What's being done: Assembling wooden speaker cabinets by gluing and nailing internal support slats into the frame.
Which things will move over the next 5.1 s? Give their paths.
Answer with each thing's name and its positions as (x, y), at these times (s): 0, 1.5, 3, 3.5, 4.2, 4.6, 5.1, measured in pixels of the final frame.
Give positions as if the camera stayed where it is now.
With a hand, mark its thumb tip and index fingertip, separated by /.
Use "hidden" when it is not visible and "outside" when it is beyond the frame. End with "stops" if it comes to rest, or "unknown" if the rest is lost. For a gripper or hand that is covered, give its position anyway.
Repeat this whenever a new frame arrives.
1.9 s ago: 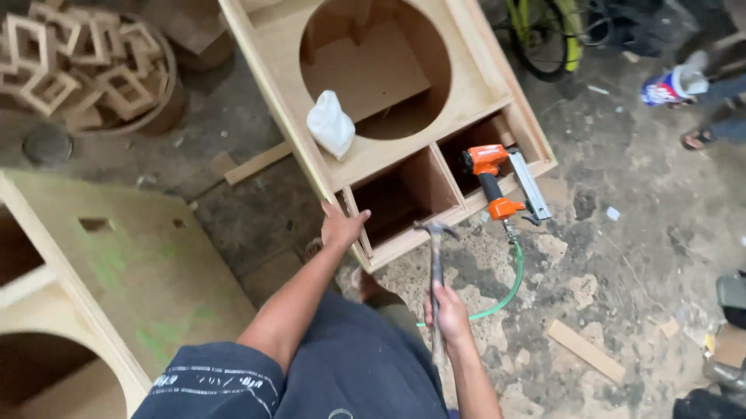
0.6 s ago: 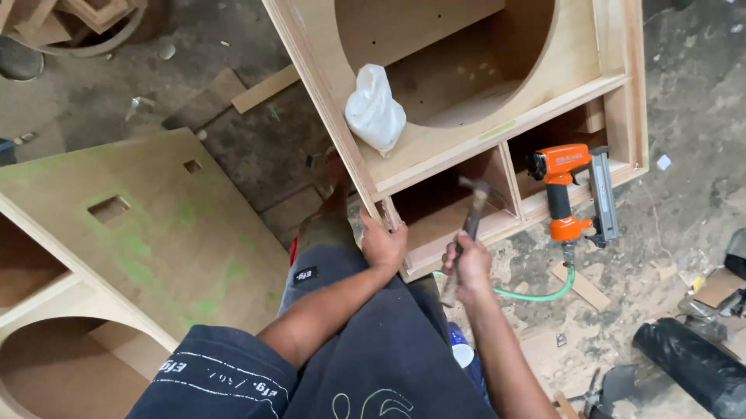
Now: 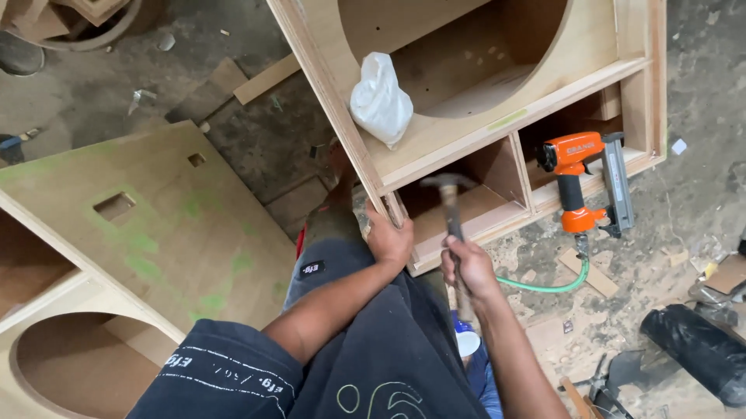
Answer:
claw hammer: (453, 221) (427, 221) (467, 226) (482, 246) (455, 275) (451, 279) (464, 278)
short wooden slat: (400, 222) (403, 222) (405, 237) (411, 236) (409, 234) (408, 237) (405, 226)
left hand: (406, 221)/(370, 202) (409, 219)/(376, 199) (417, 234)/(389, 202) (420, 236)/(390, 206) (415, 249)/(391, 204) (407, 248)/(390, 204) (412, 242)/(389, 199)
right hand: (451, 236)/(446, 249) (434, 246)/(440, 241) (463, 262)/(465, 260) (475, 279)/(477, 282) (462, 297)/(468, 296) stops

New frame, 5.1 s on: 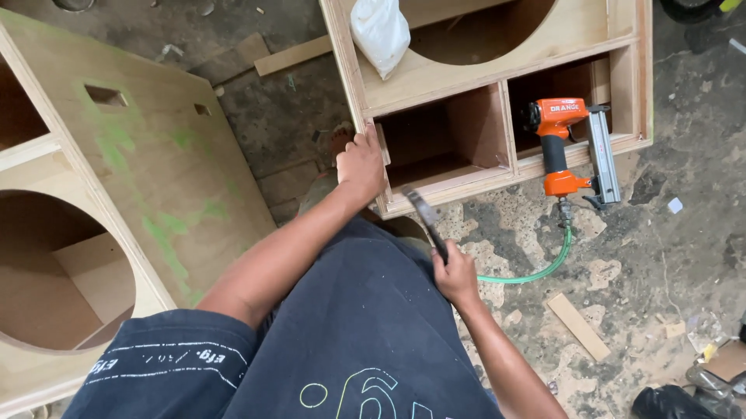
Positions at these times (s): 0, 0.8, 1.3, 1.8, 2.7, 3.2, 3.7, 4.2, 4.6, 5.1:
claw hammer: (432, 229) (417, 230) (434, 223) (466, 225) (423, 230) (417, 233) (457, 222) (458, 217) (451, 212) (425, 205)
left hand: (385, 181)/(368, 128) (374, 174)/(366, 127) (379, 180)/(366, 127) (394, 202)/(385, 183) (390, 184)/(384, 168) (391, 185)/(379, 165) (400, 205)/(389, 180) (354, 207)/(386, 173) (389, 168)/(384, 159) (389, 156)/(385, 157)
right hand: (430, 253)/(436, 256) (426, 256)/(435, 257) (431, 248)/(438, 251) (457, 249)/(459, 258) (430, 257)/(435, 257) (427, 261)/(435, 260) (447, 250)/(451, 257) (457, 239)/(450, 248) (448, 219)/(434, 244) (418, 220)/(420, 236)

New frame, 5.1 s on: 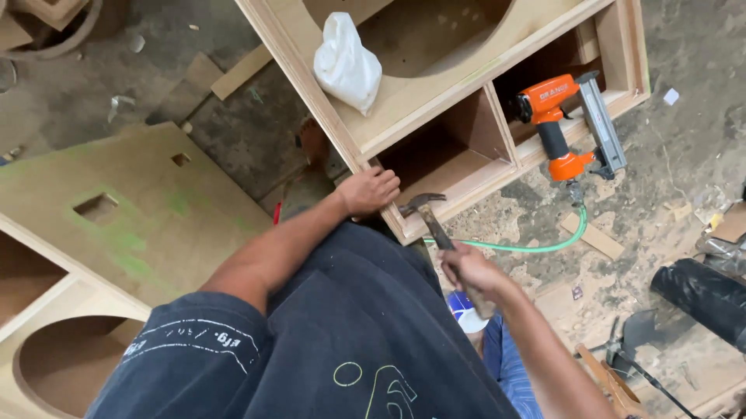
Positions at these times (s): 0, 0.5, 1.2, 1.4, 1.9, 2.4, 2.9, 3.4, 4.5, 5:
claw hammer: (442, 239) (442, 197) (420, 194) (456, 193) (478, 245) (469, 255) (420, 269) (423, 270) (425, 264) (438, 266)
left hand: (393, 193)/(389, 193) (401, 220)/(396, 220) (398, 218)/(399, 216) (397, 225)/(392, 214) (411, 235)/(402, 216) (410, 230)/(406, 218) (404, 225)/(403, 219) (408, 228)/(403, 221) stops
right hand: (439, 255)/(446, 272) (441, 202)/(436, 208) (420, 202)/(423, 213) (452, 204)/(453, 219) (469, 255)/(465, 267) (457, 284)/(461, 280) (426, 295)/(431, 286) (425, 296)/(429, 293) (439, 289)/(443, 285) (443, 292)/(448, 292)

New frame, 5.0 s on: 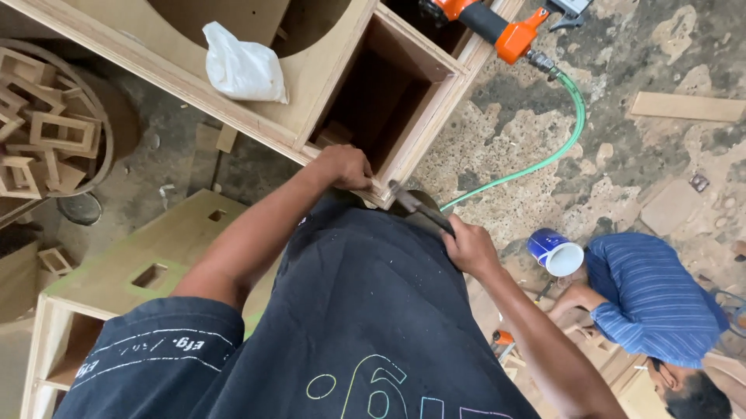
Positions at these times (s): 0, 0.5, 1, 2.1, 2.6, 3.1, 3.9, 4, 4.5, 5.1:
claw hammer: (427, 211) (463, 202) (476, 197) (485, 195) (369, 156) (353, 145) (353, 149) (354, 149) (349, 134) (357, 146)
left hand: (378, 184)/(372, 176) (387, 192)/(376, 177) (368, 187)/(356, 163) (304, 152)/(287, 134) (298, 148)/(285, 134) stops
right hand: (442, 234)/(449, 233) (462, 223)/(468, 226) (479, 222)/(486, 226) (483, 219)/(485, 225) (365, 181)/(374, 174) (349, 166)/(357, 162) (354, 170)/(362, 169) (357, 158)/(369, 165) (358, 138)/(382, 157) (365, 152)/(374, 174)

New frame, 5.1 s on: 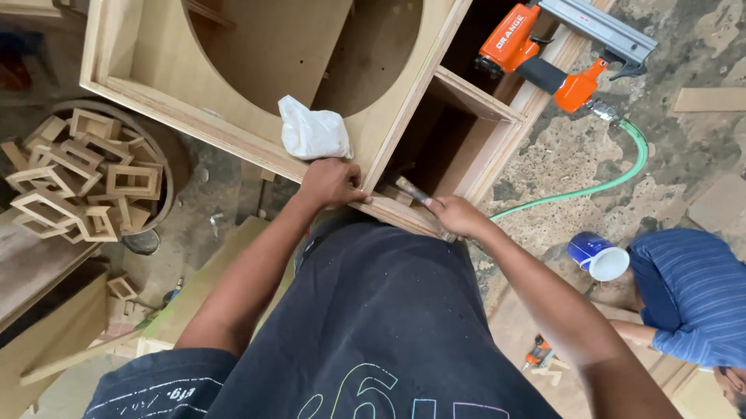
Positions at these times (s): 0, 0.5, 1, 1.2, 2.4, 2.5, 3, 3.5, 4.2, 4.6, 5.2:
claw hammer: (418, 194) (431, 182) (417, 194) (425, 188) (403, 216) (403, 214) (404, 208) (397, 212) (397, 212) (388, 219) (442, 186)
right hand: (428, 201)/(436, 219) (432, 196)/(441, 206) (422, 207)/(435, 211) (424, 202)/(440, 210) (402, 232)/(405, 226) (400, 236)/(404, 228) (395, 223)/(401, 225) (407, 221)/(397, 216) (399, 220)/(394, 230) (386, 249)/(394, 237) (443, 218)/(441, 220)

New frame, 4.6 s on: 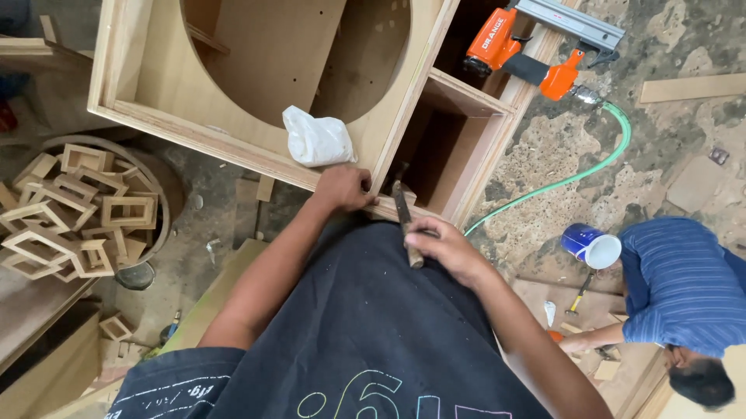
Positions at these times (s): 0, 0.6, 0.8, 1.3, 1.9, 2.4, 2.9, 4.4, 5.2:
claw hammer: (403, 213) (448, 179) (435, 192) (436, 188) (457, 201) (464, 214) (418, 222) (435, 220) (430, 226)
right hand: (405, 241)/(410, 230) (453, 210)/(450, 212) (433, 204)/(436, 215) (440, 200)/(444, 205) (465, 219)/(468, 228) (471, 230)/(485, 246) (436, 240)/(439, 235) (439, 241)/(443, 236) (447, 245)/(450, 235)

